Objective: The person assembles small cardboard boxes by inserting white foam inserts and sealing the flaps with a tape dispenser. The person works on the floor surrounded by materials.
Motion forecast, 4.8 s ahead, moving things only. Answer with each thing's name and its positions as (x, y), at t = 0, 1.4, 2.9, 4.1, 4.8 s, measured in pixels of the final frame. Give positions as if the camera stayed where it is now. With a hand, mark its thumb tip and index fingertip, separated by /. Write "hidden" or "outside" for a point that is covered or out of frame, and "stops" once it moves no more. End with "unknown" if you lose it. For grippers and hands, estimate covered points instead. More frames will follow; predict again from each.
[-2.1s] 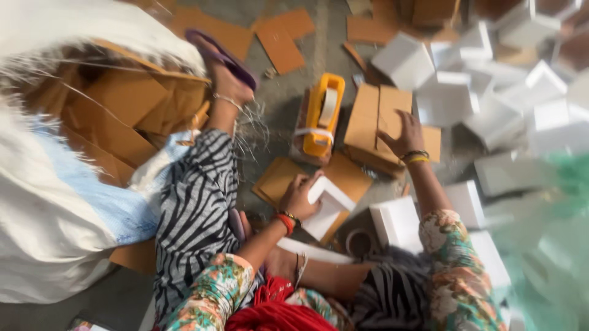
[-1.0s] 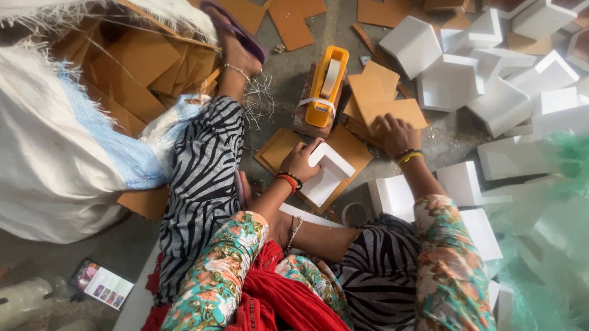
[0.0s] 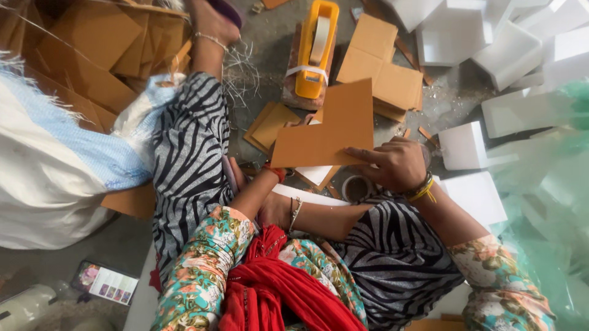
white foam corner insert: (316, 173) (315, 136) (330, 161) (334, 157) (321, 133)
L-shaped brown cardboard piece: (336, 131) (306, 170) (360, 104) (372, 97) (331, 152)
left hand: (317, 145)/(313, 116) (311, 133)/(316, 119) (323, 141)/(321, 124) (324, 140)/(321, 124) (317, 147)/(316, 132)
right hand: (360, 168)/(348, 150) (334, 195)/(314, 168) (368, 143)/(367, 135) (383, 148)/(376, 136) (344, 183)/(330, 160)

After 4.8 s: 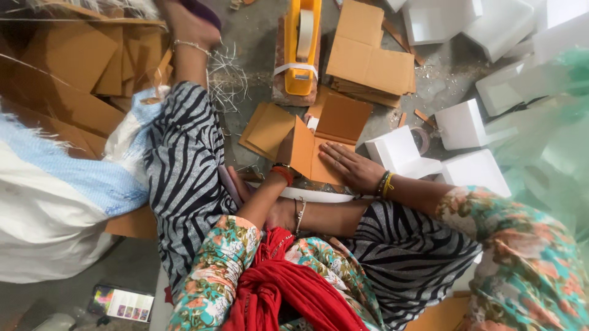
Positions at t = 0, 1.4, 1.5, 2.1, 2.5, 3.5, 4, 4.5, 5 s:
white foam corner insert: (312, 123) (315, 140) (321, 145) (269, 116) (274, 105) (288, 112) (280, 127) (270, 114) (290, 106)
L-shaped brown cardboard piece: (324, 143) (329, 164) (318, 167) (279, 139) (279, 135) (291, 139) (285, 147) (286, 137) (283, 135)
left hand: (309, 138)/(306, 122) (317, 152)/(311, 123) (302, 161)/(301, 128) (274, 127)/(252, 98) (277, 110)/(269, 97) (271, 124)/(278, 103) (259, 135)/(266, 113) (252, 99)/(245, 81) (292, 115)/(290, 98)
right hand: (340, 173)/(324, 151) (339, 151)/(327, 152) (363, 103)/(357, 98) (284, 102)/(292, 106) (315, 66)/(314, 71) (304, 84)/(296, 88) (300, 107)/(297, 110) (290, 119)/(286, 94) (314, 54)/(310, 69)

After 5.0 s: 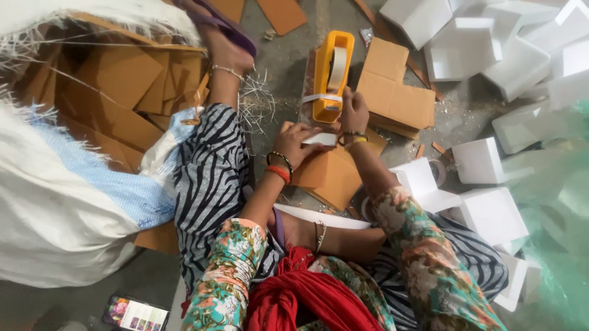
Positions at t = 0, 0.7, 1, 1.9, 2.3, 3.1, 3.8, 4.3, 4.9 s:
white foam corner insert: (319, 139) (323, 145) (324, 141) (303, 123) (301, 149) (324, 144) (321, 144) (331, 148) (295, 146)
L-shaped brown cardboard piece: (311, 165) (315, 172) (315, 167) (307, 151) (315, 171) (316, 169) (315, 171) (327, 163) (321, 150)
left hand: (321, 147)/(320, 131) (317, 147)/(325, 133) (315, 150)/(328, 131) (291, 140)/(288, 124) (309, 141)/(304, 121) (320, 145)/(323, 134) (310, 150)/(323, 136) (312, 151)/(323, 139) (311, 136)/(299, 116)
right hand: (344, 92)/(339, 105) (327, 157)/(341, 146) (331, 136)/(332, 131) (326, 140)/(325, 129) (318, 152)/(313, 133) (331, 157)/(333, 168) (332, 125)/(335, 128) (348, 122)/(336, 118) (343, 113)/(342, 111)

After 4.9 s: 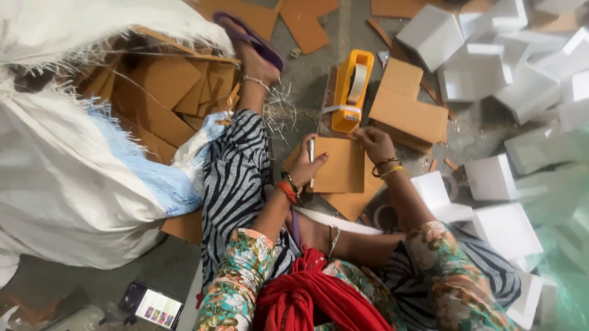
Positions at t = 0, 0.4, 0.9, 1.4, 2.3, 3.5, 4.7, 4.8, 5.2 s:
white foam corner insert: (312, 161) (324, 154) (332, 153) (335, 155) hidden hidden hidden hidden hidden
L-shaped brown cardboard piece: (337, 165) (346, 170) (354, 172) (358, 177) hidden hidden hidden hidden hidden
white foam corner insert: (438, 196) (438, 196) (438, 196) (438, 196) (438, 196) (359, 170) (348, 179) (350, 178) (355, 173)
left hand: (328, 152)/(317, 133) (332, 153)/(327, 141) (348, 161)/(336, 140) (354, 171)/(342, 145) (322, 180)/(323, 167) (310, 180)/(306, 166) (342, 176)/(344, 149) stops
right hand: (358, 132)/(357, 131) (361, 120)/(364, 125) (361, 136)/(370, 139) (356, 147)/(361, 144) (460, 146)/(450, 131) (371, 176)/(374, 143) (360, 188)/(366, 170) (366, 171)/(371, 167) (366, 134)/(380, 103)

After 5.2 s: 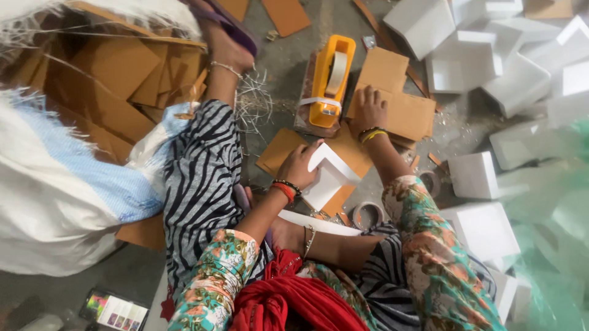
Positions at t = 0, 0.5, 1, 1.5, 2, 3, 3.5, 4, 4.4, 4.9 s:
white foam corner insert: (328, 175) (327, 181) (316, 188) (325, 166) (333, 168) (315, 181) (303, 163) (306, 154) (309, 154) (310, 156)
L-shaped brown cardboard piece: (391, 103) (404, 133) (327, 174) (325, 207) (319, 195) (313, 207) (306, 192) (301, 184) stops
L-shaped brown cardboard piece: hidden (388, 110) (389, 147) (389, 147) (389, 147) (413, 168) (363, 195) stops
left hand: (316, 168)/(321, 140) (315, 168)/(321, 140) (313, 167)/(315, 149) (318, 163)/(319, 148) (324, 172)/(319, 145) (296, 185)/(301, 154) (298, 173)/(284, 137) (305, 158)/(302, 143) (309, 161)/(306, 145) (291, 161)/(306, 146)
right hand: (346, 125)/(362, 92) (379, 156)/(380, 131) (365, 194)/(345, 180) (343, 226)/(328, 202) (322, 219)/(310, 191) (352, 155)/(359, 149) (326, 175)/(325, 158) (330, 98)/(336, 110) (321, 167)/(325, 182) (324, 126)/(320, 128)

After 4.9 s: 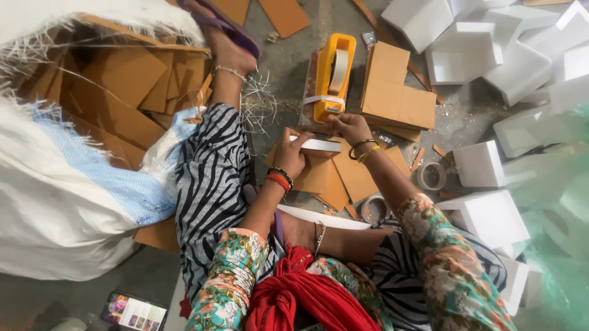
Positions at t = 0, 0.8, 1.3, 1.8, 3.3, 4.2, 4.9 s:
white foam corner insert: (318, 144) (302, 112) (320, 138) (322, 140) (311, 138) (324, 140) (326, 143)
L-shaped brown cardboard piece: (313, 170) (306, 142) (315, 165) (314, 168) (311, 165) (318, 168) (318, 168)
left hand: (299, 152)/(313, 137) (268, 136)/(271, 122) (316, 142)/(318, 129) (316, 145)/(319, 131) (313, 142)/(307, 119) (314, 147)/(322, 129) (314, 149)/(327, 135)
right hand: (330, 118)/(325, 120) (331, 133)/(339, 112) (351, 98)/(348, 102) (330, 151)/(333, 163) (317, 145)/(321, 127) (327, 154)/(338, 159) (334, 128)/(335, 125)

